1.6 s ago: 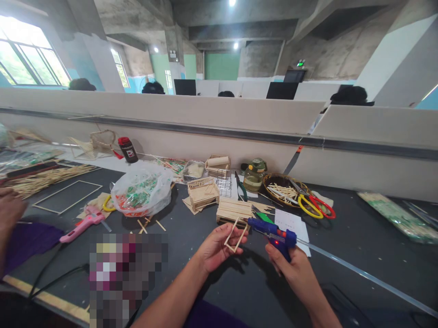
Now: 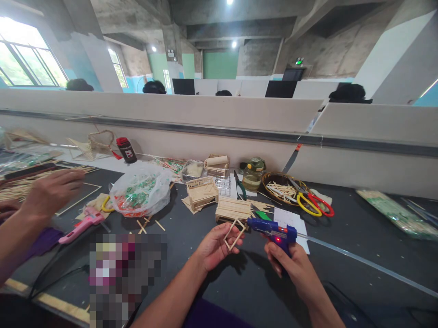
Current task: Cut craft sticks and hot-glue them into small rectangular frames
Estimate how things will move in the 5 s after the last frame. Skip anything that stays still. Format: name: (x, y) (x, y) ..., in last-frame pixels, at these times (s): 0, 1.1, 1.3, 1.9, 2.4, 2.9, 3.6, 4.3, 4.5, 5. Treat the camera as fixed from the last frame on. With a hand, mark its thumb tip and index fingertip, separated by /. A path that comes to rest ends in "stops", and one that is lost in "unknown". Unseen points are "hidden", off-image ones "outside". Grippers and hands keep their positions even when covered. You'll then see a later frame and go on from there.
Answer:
blue hot glue gun: (276, 232) (269, 232) (268, 232) (318, 234) (304, 231) stops
small rectangular stick frame: (234, 235) (227, 231) (228, 231) (232, 234) (235, 234) (239, 237) (243, 242) (243, 242) (241, 239) (242, 234)
left hand: (232, 227)/(237, 231) (232, 228)/(235, 235) (233, 228)/(236, 235) (234, 224)/(235, 233) (234, 224)/(234, 232) (238, 227)/(236, 236) (243, 232)/(240, 241) (244, 232)/(240, 240) (241, 230)/(239, 238) (235, 224)/(239, 232)
right hand: (269, 244)/(269, 256) (259, 242)/(260, 251) (258, 243)/(258, 251) (306, 228)/(301, 228) (298, 235)/(303, 235) (259, 230)/(256, 229) (251, 231)/(250, 236) (253, 230)/(250, 233) (253, 232)/(251, 234) (252, 233)/(251, 236)

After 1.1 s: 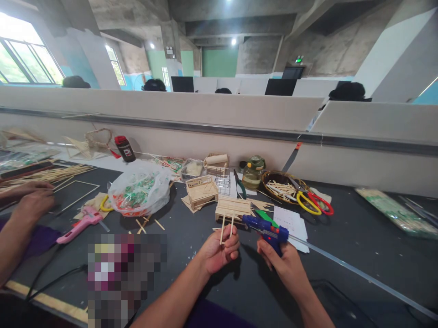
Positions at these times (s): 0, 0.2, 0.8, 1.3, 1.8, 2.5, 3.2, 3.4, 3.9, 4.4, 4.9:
blue hot glue gun: (270, 231) (268, 232) (318, 233) (303, 230) stops
small rectangular stick frame: (227, 231) (228, 231) (232, 233) (235, 233) (239, 236) (242, 241) (243, 241) (241, 238) (242, 233) stops
left hand: (232, 227)/(235, 234) (233, 227)/(236, 234) (234, 223)/(235, 232) (234, 223)/(234, 231) (238, 227)/(236, 235) (243, 232)/(240, 240) (244, 231)/(240, 239) (241, 229)/(239, 237) (235, 223)/(239, 231) (234, 223)/(238, 225) (228, 219)/(239, 226)
right hand: (260, 241)/(260, 251) (258, 242)/(258, 250) (306, 227)/(301, 227) (298, 234)/(303, 234) (259, 229)/(256, 228) (251, 230)/(250, 235) (253, 229)/(250, 233) (253, 231)/(250, 233) (252, 233)/(250, 235) (252, 232)/(248, 231) (257, 230)/(252, 231)

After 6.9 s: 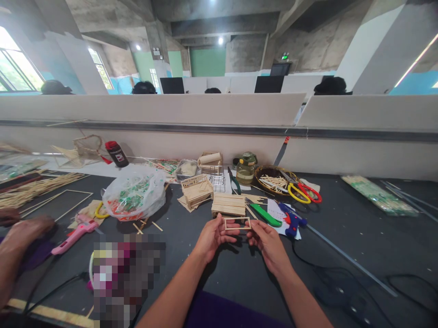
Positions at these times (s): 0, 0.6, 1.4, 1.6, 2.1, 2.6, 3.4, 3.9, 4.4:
left hand: (223, 214)/(235, 222) (226, 217)/(234, 223) (226, 217)/(234, 222) (227, 217)/(235, 222) (227, 217)/(234, 221) (231, 221)/(236, 222) (231, 221)/(238, 224) (227, 218)/(234, 221) (226, 214)/(233, 219)
right hand: (251, 223)/(246, 224) (249, 224)/(246, 224) (247, 227)/(245, 225) (247, 228)/(245, 224) (250, 226)/(247, 222) (247, 224)/(242, 225) (247, 223)/(240, 225) (274, 217)/(269, 218) (252, 222)/(250, 218)

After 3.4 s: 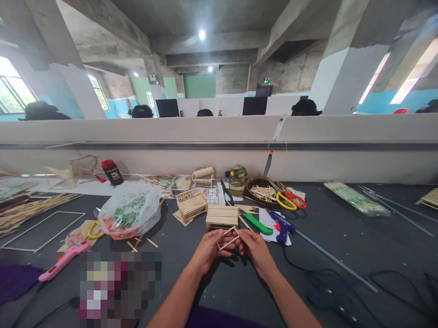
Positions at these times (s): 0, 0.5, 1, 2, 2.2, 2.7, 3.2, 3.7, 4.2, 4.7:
small rectangular stick frame: (228, 238) (226, 236) (225, 233) (227, 236) (228, 236) (235, 235) (242, 252) stops
left hand: (225, 231)/(231, 234) (221, 228)/(228, 231) (219, 224)/(227, 229) (221, 227)/(229, 232) (223, 228)/(230, 231) (226, 229)/(233, 232) (227, 232)/(230, 236) (221, 226)/(223, 230) (251, 283)/(259, 280) (207, 222)/(208, 234)
right hand: (239, 231)/(234, 235) (262, 223)/(258, 225) (244, 230)/(243, 228) (233, 236)/(234, 239) (234, 235)/(235, 239) (240, 233)/(243, 240) (245, 248)/(252, 255) (263, 228)/(262, 235) outside/(229, 326) (335, 241)/(310, 228)

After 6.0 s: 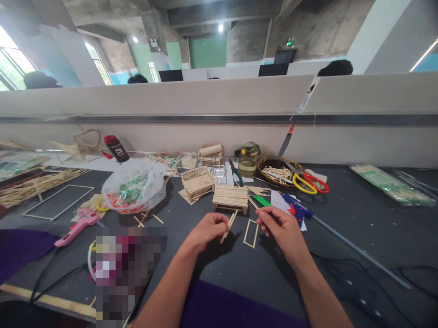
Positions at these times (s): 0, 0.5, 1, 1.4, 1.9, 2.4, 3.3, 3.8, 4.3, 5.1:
small rectangular stick frame: (251, 233) (251, 233) (251, 233) (251, 233) (251, 233) (251, 233) (251, 233) (251, 233) (251, 233) (240, 228)
pair of long craft sticks: (229, 226) (240, 227) (240, 229) (239, 229) (211, 208) (200, 205) (202, 205) (222, 214) stops
left hand: (228, 231)/(229, 232) (242, 230)/(242, 233) (243, 231)/(241, 222) (246, 234)/(245, 220) (220, 206)/(220, 203) (216, 205)/(215, 201) (217, 206)/(217, 203) (231, 214)/(231, 211) stops
right hand: (258, 212)/(255, 214) (241, 220)/(243, 230) (240, 222)/(241, 232) (239, 223)/(240, 229) (236, 193)/(234, 195) (229, 191)/(229, 193) (234, 187)/(234, 188) (267, 236)/(266, 238) (262, 238)/(259, 240) (245, 231)/(245, 235)

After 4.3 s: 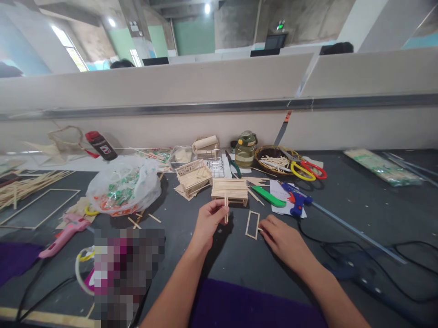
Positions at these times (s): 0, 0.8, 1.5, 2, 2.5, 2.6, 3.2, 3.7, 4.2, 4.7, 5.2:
small rectangular stick frame: (253, 224) (241, 220) (242, 217) stops
pair of long craft sticks: (226, 210) (226, 210) (251, 235) (251, 243) (247, 245) stops
short craft stick piece: (260, 230) (262, 225) (263, 220) (260, 227) (254, 232) stops
left hand: (231, 206)/(230, 204) (231, 207)/(231, 204) (249, 244)/(251, 237) (248, 240)/(244, 242) (243, 237)/(240, 240) (244, 237)/(241, 240) (244, 238)/(241, 240) (245, 237)/(241, 240) (244, 237)/(241, 240) (245, 237)/(242, 239) (239, 235)/(240, 238)
right hand: (264, 229)/(261, 232) (246, 223)/(246, 227) (264, 222)/(262, 224) (262, 230)/(261, 234) (257, 234)/(257, 239) (256, 232)/(257, 237) (258, 230)/(260, 237) (257, 230)/(261, 236) (255, 231)/(261, 238) (257, 229)/(262, 238) (255, 232)/(250, 227)

